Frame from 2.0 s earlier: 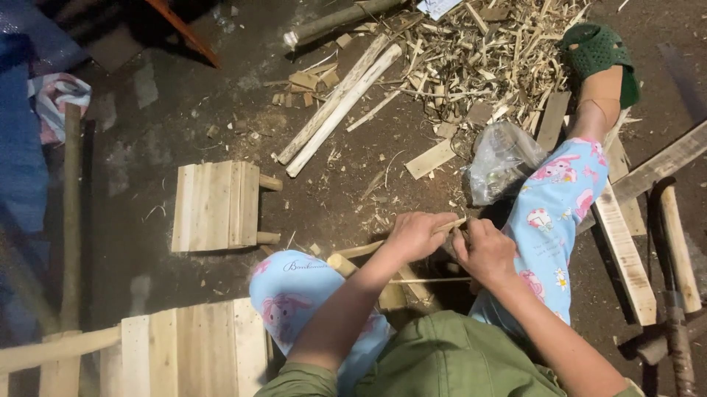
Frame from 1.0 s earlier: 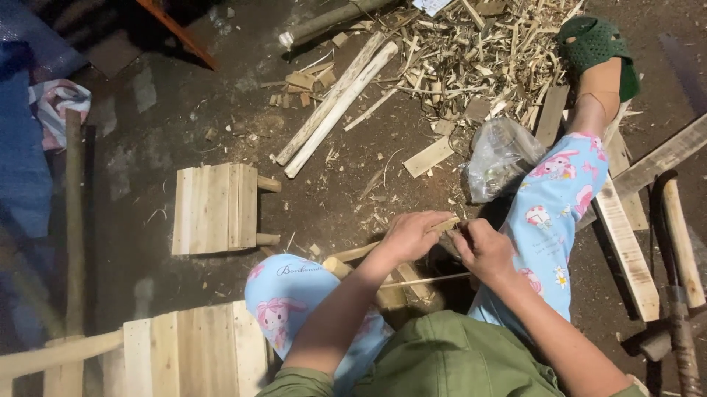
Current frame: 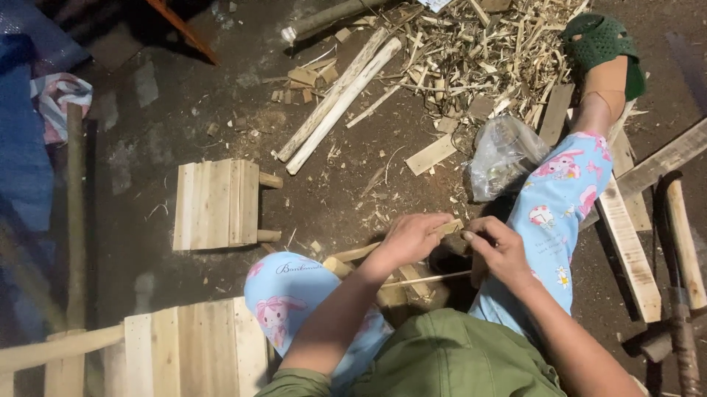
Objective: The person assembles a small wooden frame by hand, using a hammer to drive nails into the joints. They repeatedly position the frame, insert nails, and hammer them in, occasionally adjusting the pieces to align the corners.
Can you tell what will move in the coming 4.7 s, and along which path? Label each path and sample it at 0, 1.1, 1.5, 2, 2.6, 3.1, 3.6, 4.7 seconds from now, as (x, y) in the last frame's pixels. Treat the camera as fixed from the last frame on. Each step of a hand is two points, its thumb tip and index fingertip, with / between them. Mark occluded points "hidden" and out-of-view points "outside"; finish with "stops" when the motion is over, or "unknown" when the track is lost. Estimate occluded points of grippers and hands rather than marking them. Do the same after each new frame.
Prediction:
small wooden frame of slats and round legs: (404, 269) (416, 234) (423, 232) (433, 229) (431, 230) (424, 220) (414, 226) (411, 226)
claw hammer with black handle: hidden hidden (460, 251) (460, 251) (469, 259) (491, 231) (382, 153) (365, 150)
left hand: (441, 237)/(452, 220) (387, 177)/(382, 161) (385, 187)/(381, 180) (385, 183)/(385, 182) (384, 180)/(381, 180) (379, 177)/(375, 175) (381, 192)/(368, 186) (380, 192)/(366, 183)
right hand: (465, 235)/(468, 236) (449, 182)/(453, 170) (433, 183)/(435, 171) (504, 302)/(502, 285) (487, 276)/(481, 271) (515, 269)/(495, 279) (405, 182)/(411, 187) (393, 173)/(396, 181)

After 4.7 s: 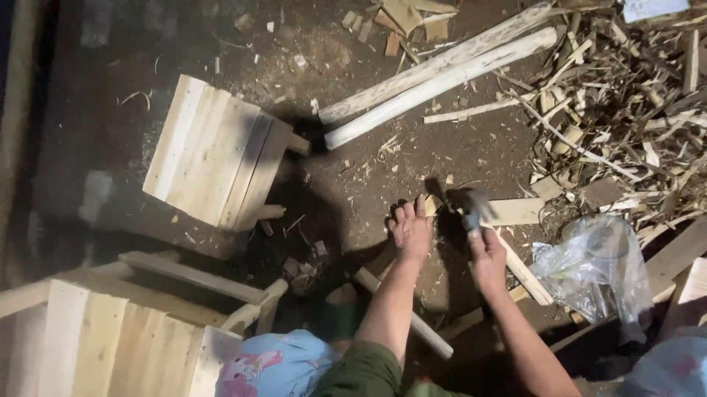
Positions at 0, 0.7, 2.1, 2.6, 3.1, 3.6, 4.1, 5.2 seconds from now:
small wooden frame of slats and round legs: (447, 281) (447, 280) (462, 306) (466, 342) (472, 348) (469, 340) (479, 340) (477, 386)
claw hammer with black handle: (478, 237) (472, 236) outside outside outside outside outside hidden
left hand: (433, 219)/(421, 197) (430, 219)/(421, 208) (443, 240)/(438, 225) (460, 284)/(458, 254) (482, 304)/(471, 280) (527, 364)/(533, 353) (525, 396)/(537, 369) outside
right hand: (471, 230)/(467, 239) (460, 232)/(469, 236) (498, 356)/(521, 335) (551, 339)/(559, 348) (553, 341)/(584, 342) (536, 285)/(547, 274) (489, 383)/(514, 382) outside

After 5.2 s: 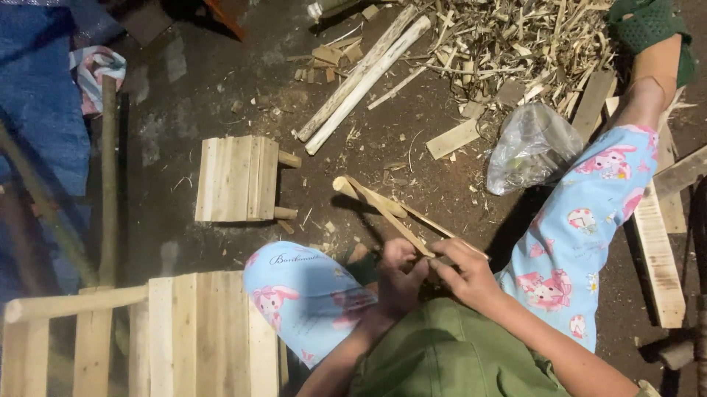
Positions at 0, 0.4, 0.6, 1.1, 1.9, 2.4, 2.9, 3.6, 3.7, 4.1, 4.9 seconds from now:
left hand: (433, 262)/(417, 251) (429, 259)/(418, 256) (430, 262)/(420, 261) (426, 259)/(422, 261) (421, 247)/(419, 259) (422, 253)/(426, 262) (417, 253)/(425, 257) (421, 251)/(425, 261) (421, 250)/(428, 258) (421, 250)/(429, 257) (425, 255)/(429, 261)
right hand: (432, 263)/(429, 249) (433, 262)/(428, 255) (433, 262)/(430, 255) (436, 253)/(429, 246) (429, 252)/(439, 256) (428, 261)/(437, 264) (433, 268)/(422, 265) (429, 262)/(426, 265) (435, 258)/(431, 264) (480, 249)/(490, 262) (439, 271)/(431, 269)

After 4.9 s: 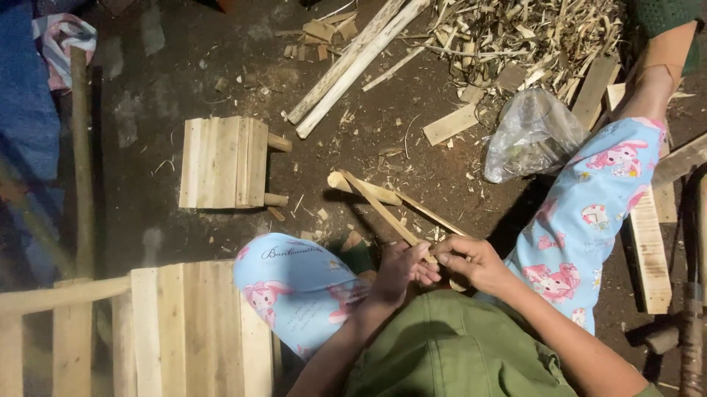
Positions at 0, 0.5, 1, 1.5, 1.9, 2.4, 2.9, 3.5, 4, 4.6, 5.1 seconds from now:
small wooden frame of slats and round legs: (400, 219) (403, 221) (406, 218) (414, 218) (412, 216) (404, 221) (401, 223) (392, 223) (391, 221) (388, 221) (394, 215)
claw hammer with black handle: hidden hidden (536, 209) (536, 209) (544, 211) (542, 203) (516, 251) (477, 252) (465, 247) (469, 256) (468, 239)
left hand: (426, 244)/(429, 250) (423, 241)/(428, 250) (419, 243)/(425, 250) (422, 243)/(431, 250) (404, 229)/(421, 236) (402, 232)/(418, 235) (388, 227)/(411, 239) (389, 222)/(406, 235) (388, 222)/(403, 236) (395, 223)/(401, 224) (399, 231)/(410, 229)
right hand: (440, 260)/(432, 258) (441, 251)/(438, 254) (474, 258)/(482, 264) (483, 273)/(483, 261) (533, 214)/(547, 217) (549, 189)/(549, 187) (516, 267)/(488, 222) (489, 271)/(471, 242) (476, 263)/(471, 247) (516, 265)/(457, 247) (491, 245)/(494, 247)

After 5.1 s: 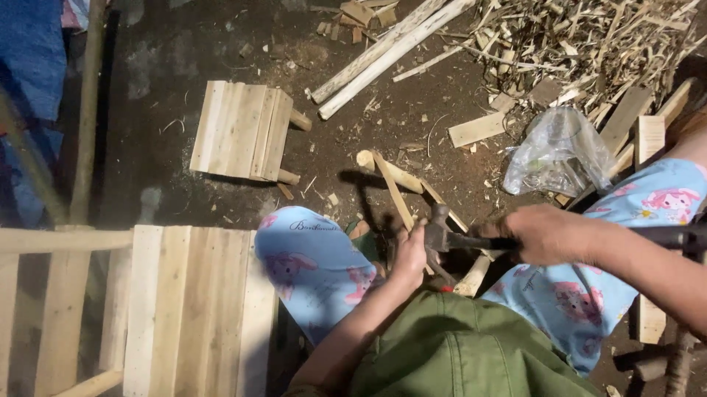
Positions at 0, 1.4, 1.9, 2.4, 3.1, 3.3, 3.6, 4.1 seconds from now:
small wooden frame of slats and round legs: (414, 207) (428, 211) (431, 207) (436, 204) (439, 205) (438, 204) (436, 202) (433, 205)
claw hammer with black handle: (503, 243) (530, 220) (517, 240) (517, 247) (551, 227) (539, 235) (524, 255) (510, 256)
left hand: (418, 224)/(427, 224) (429, 234)/(428, 220) (445, 234)/(435, 210) (451, 230)/(441, 205) (432, 211)/(448, 209) (432, 209)/(445, 207) (427, 207)/(443, 206) (428, 199)/(441, 206)
right hand: (517, 252)/(518, 254) (526, 241)/(524, 214) (514, 260)/(509, 228) (512, 264)/(513, 231) (547, 240)/(555, 210) (534, 256)/(540, 219) (525, 274)/(516, 237) (507, 270)/(499, 244)

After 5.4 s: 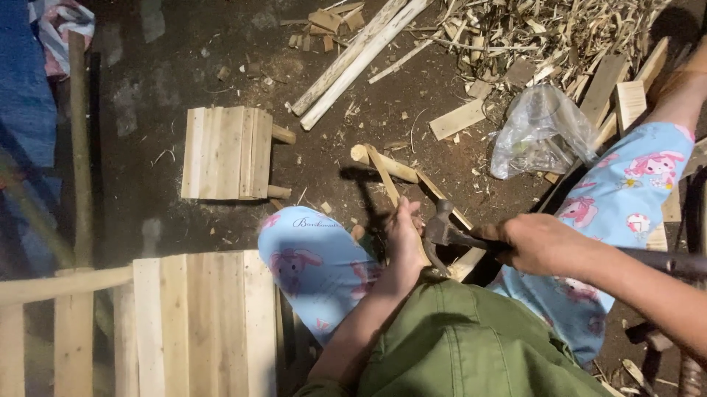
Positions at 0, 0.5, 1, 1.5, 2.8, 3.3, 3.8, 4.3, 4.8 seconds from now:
small wooden frame of slats and round legs: (414, 198) (414, 197) (416, 199) (415, 196) (417, 193) (418, 194) (428, 189) (447, 165) (456, 161)
claw hammer with black handle: (495, 245) (503, 239) (490, 246) (498, 254) (493, 247) (504, 250) (547, 269) (546, 269) (501, 264)
left hand: (401, 203)/(421, 205) (396, 198)/(420, 201) (397, 193)/(418, 201) (399, 188)/(417, 198) (398, 185)/(419, 194) (403, 189)/(422, 193) (444, 199)/(428, 201) (476, 168)/(484, 162) (482, 157)/(496, 152)
right hand: (506, 254)/(481, 237) (506, 258)/(492, 222) (491, 265)/(479, 233) (507, 275)/(492, 240) (499, 260)/(485, 227) (522, 276)/(498, 237) (537, 265)/(529, 228) (539, 289)/(538, 241) (499, 276)/(498, 243)

